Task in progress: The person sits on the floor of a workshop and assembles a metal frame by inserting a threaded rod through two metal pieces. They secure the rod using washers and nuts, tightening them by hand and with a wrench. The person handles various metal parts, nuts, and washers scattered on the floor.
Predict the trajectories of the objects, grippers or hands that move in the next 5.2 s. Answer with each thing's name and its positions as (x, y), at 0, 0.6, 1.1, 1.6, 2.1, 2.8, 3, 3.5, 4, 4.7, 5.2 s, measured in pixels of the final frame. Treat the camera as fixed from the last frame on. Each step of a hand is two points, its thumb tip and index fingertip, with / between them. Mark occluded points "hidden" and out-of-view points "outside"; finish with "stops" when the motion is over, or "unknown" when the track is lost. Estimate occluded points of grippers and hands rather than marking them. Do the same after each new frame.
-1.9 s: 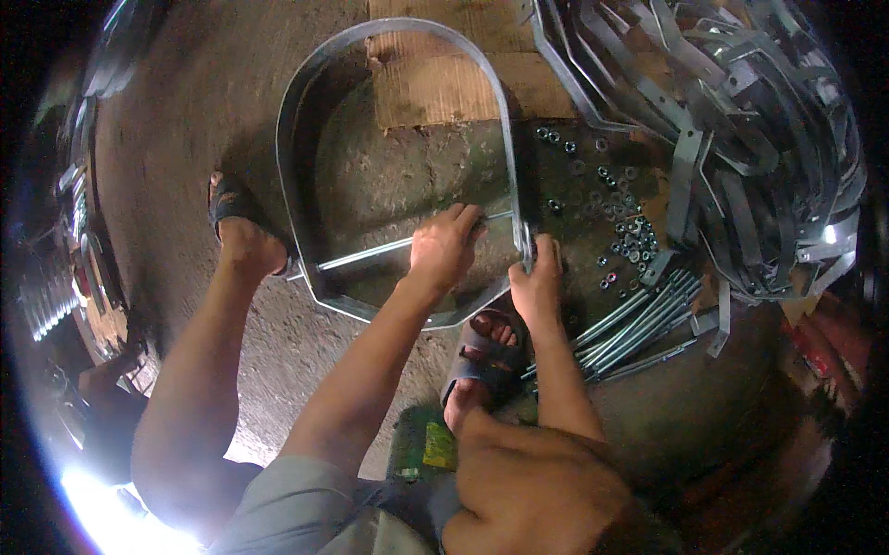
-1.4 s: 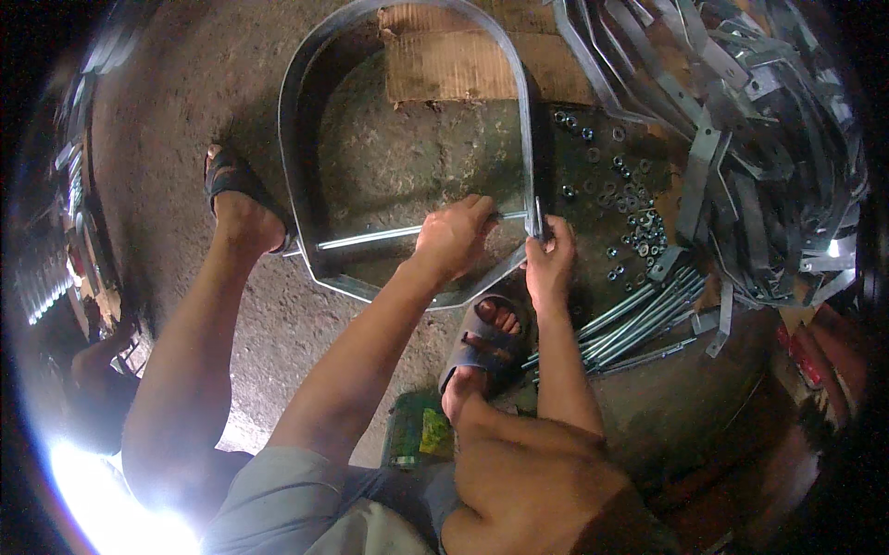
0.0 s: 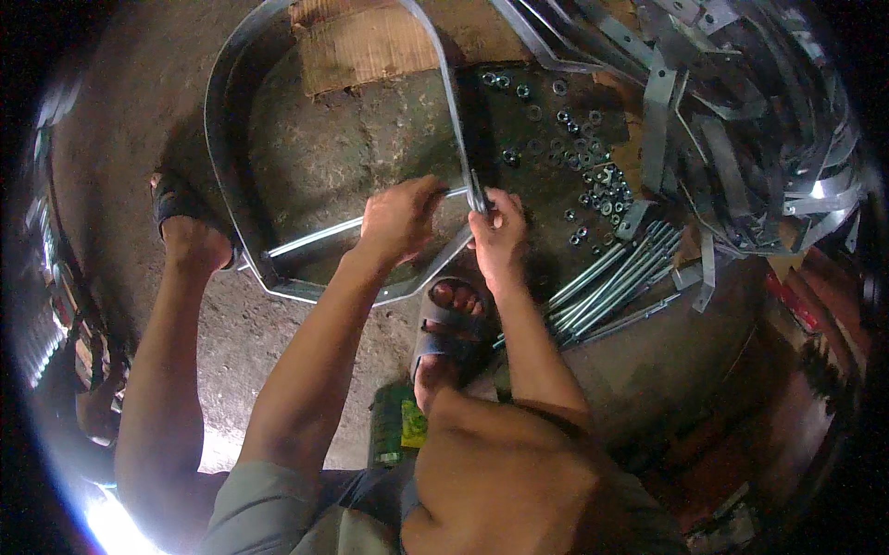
U-shaped metal band: (285, 3) outside outside outside outside stops
angled metal bracket: (379, 297) (323, 297) (334, 301) (346, 305) (385, 303) stops
threaded metal rod: (353, 223) (356, 221) (366, 218) (359, 221) (338, 233) (338, 233) (338, 233) (338, 233) (352, 220) (372, 215) (372, 217)
left hand: (435, 200)/(439, 190) (435, 196)/(433, 188) (443, 195)/(445, 186) (403, 228)/(386, 193) (287, 283)/(259, 289) (316, 294)/(309, 281) (294, 302)/(295, 290) (296, 274)/(296, 267) (276, 245)/(278, 235) (276, 249)/(280, 247) (272, 255)/(277, 246)
right hand: (471, 216)/(480, 197) (466, 215)/(475, 195) (462, 217)/(472, 198) (465, 214)/(475, 198) (487, 202)/(492, 185) (744, 198)/(737, 183) (775, 198)/(757, 176) (595, 149)/(597, 128) (518, 138)/(541, 124) (520, 156)/(517, 155) (524, 161)/(524, 162)

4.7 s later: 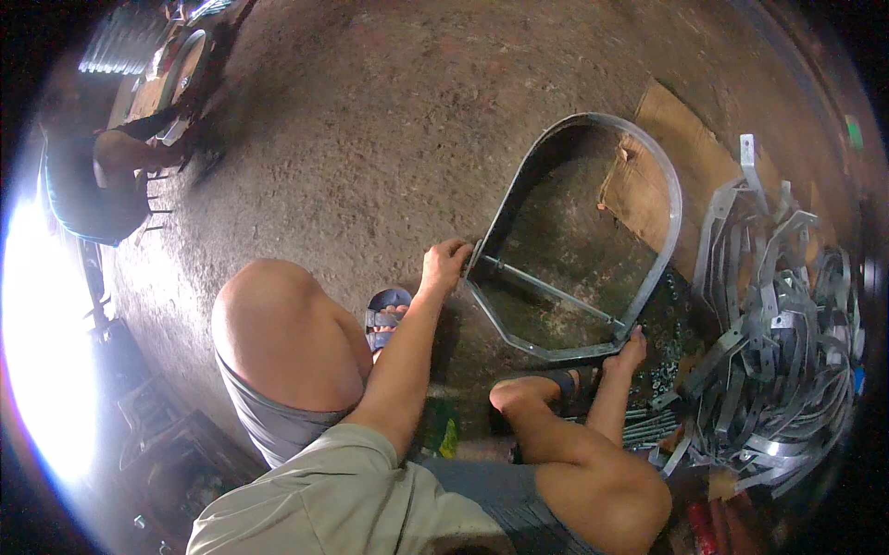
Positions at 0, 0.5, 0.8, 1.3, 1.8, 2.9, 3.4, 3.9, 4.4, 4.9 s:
U-shaped metal band: (615, 122) (615, 122) (615, 122) (615, 122) (633, 130) (639, 134) (646, 142) (636, 133) stops
angled metal bracket: (533, 350) (533, 350) (533, 350) (533, 350) (553, 359) (593, 368) (610, 370) (577, 357) (585, 349) (587, 374)
threaded metal rod: (547, 289) (547, 290) (554, 290) (540, 286) (583, 306) (574, 301) (569, 302) (568, 297) (552, 298) (552, 288)
left hand: (468, 247)/(465, 246) (461, 248)/(462, 243) (462, 253)/(458, 243) (449, 242)/(447, 233) (594, 326)/(610, 308) (607, 327)/(613, 313) (607, 329)/(615, 315) (548, 317)/(563, 292) (446, 263)/(443, 258) (456, 240)/(455, 231)
right hand: (640, 324)/(634, 321) (639, 328)/(633, 327) (635, 345)/(634, 339) (624, 353)/(626, 349) (612, 334)/(617, 332) (604, 339)/(627, 326) (603, 340)/(628, 327) (604, 341)/(626, 328) (606, 342)/(628, 329) (610, 334)/(630, 325)

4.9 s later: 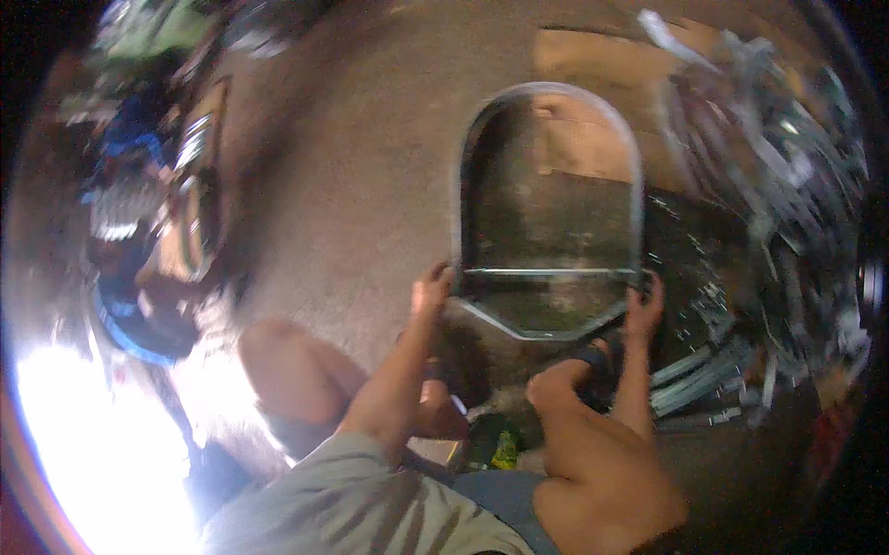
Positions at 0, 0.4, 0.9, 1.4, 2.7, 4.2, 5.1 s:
U-shaped metal band: (546, 87) (564, 91) stops
angled metal bracket: (547, 336) (648, 315) (648, 315) (648, 315) (648, 315) (584, 325) (565, 331)
flat metal washer: hidden hidden (685, 270) (609, 304) (642, 274) (634, 273) hidden
flat metal washer: hidden hidden hidden (606, 301) (439, 275) hidden hidden
left hand: (446, 270)/(446, 263) (433, 270)/(424, 257) (590, 315)/(600, 296) (605, 306)/(607, 300) (443, 275)/(442, 269) (593, 286)/(605, 264) (561, 272)/(554, 265)
right hand: (632, 288)/(649, 269) (643, 300)/(661, 287) (676, 273)/(684, 269) (610, 308)/(613, 304) (645, 275)/(645, 273) (632, 276)/(644, 268) (614, 286)/(651, 263)

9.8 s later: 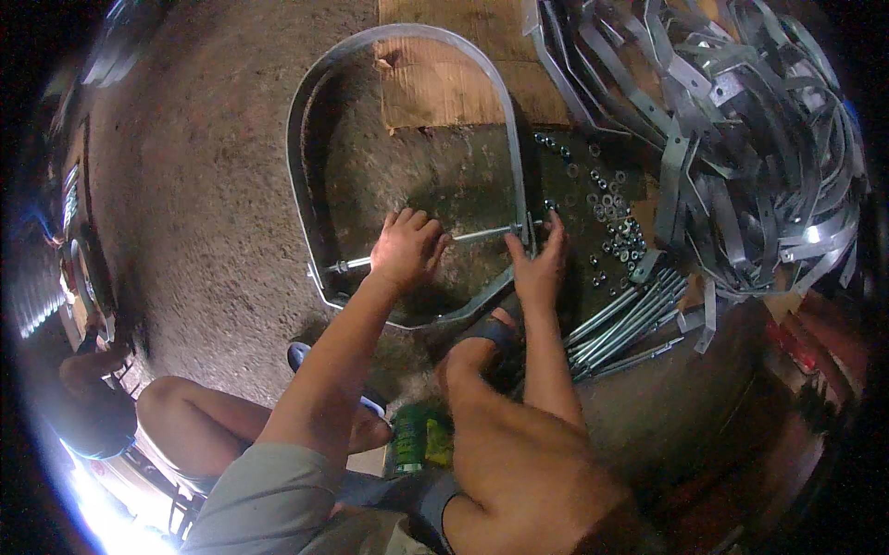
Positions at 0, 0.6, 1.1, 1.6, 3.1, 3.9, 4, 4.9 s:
left hand: (443, 241)/(434, 233) (452, 241)/(444, 230) (449, 241)/(440, 231) (322, 277)/(293, 263) (321, 290)/(297, 276) (322, 275)/(319, 265) (329, 269)/(330, 258) (310, 274)/(303, 262)
right hand: (508, 243)/(551, 213) (520, 238)/(555, 214) (520, 237)/(556, 214) (538, 262)/(554, 251) (555, 247)/(559, 239) (551, 219)/(552, 206) (555, 217)/(555, 205) (533, 226)/(532, 216)

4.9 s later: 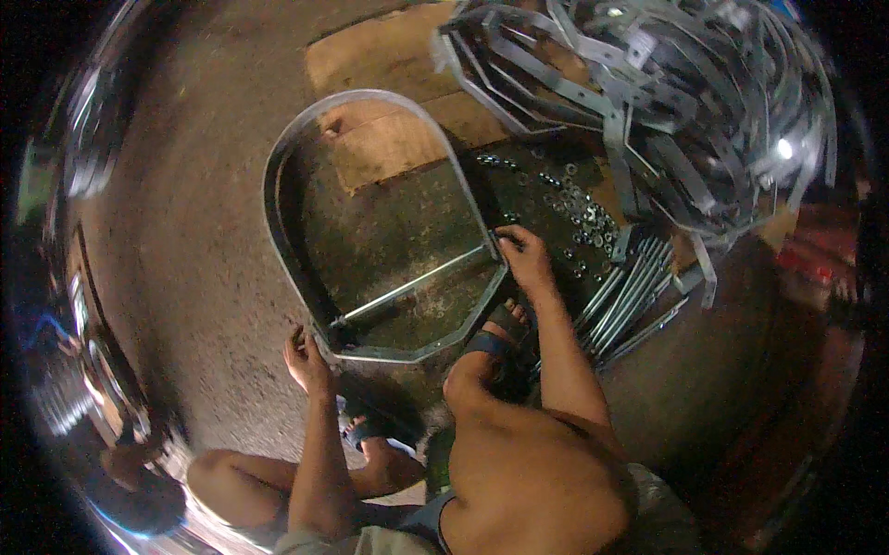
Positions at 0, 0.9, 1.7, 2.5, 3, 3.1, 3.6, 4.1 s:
threaded metal rod: (411, 286) (451, 263) (420, 279) stops
left hand: (315, 334)/(307, 325) (487, 166)/(492, 154) (427, 272)/(431, 261) (433, 274)/(430, 270) stops
right hand: (502, 241)/(499, 232) (511, 170)/(514, 157) (509, 244)/(505, 230) (509, 236)/(502, 228) (508, 224)/(509, 241) (514, 221)/(515, 244) (533, 224)/(516, 243) (538, 233)/(517, 245)

